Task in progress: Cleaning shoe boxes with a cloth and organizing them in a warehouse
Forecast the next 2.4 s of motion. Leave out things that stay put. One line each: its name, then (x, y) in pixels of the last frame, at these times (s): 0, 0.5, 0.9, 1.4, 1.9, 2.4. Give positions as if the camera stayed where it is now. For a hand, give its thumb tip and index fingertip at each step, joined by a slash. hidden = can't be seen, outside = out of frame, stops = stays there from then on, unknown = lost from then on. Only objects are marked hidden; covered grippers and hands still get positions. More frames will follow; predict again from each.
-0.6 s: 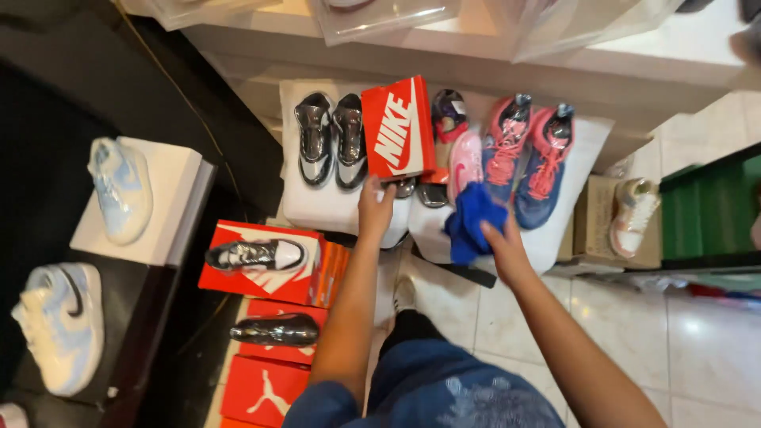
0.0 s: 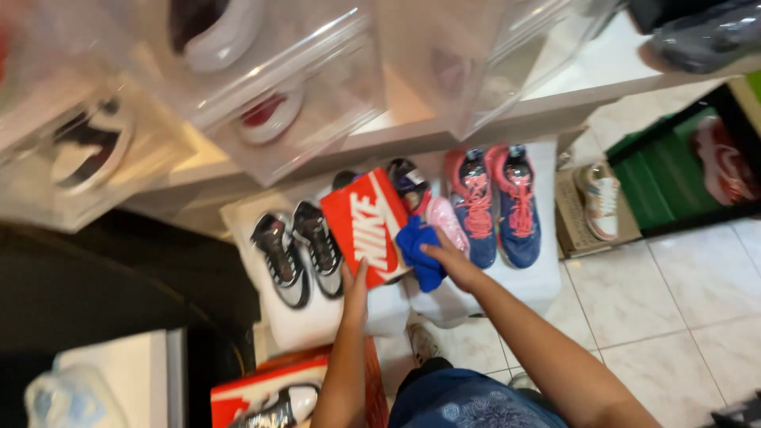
red Nike shoe box: (366, 228) (476, 277) (695, 415) outside outside outside
blue cloth: (420, 251) (538, 325) outside outside outside outside
left hand: (369, 255)/(353, 252) (469, 307)/(437, 273) outside/(639, 372) outside outside outside
right hand: (414, 245)/(420, 222) (531, 343)/(546, 302) outside outside outside outside

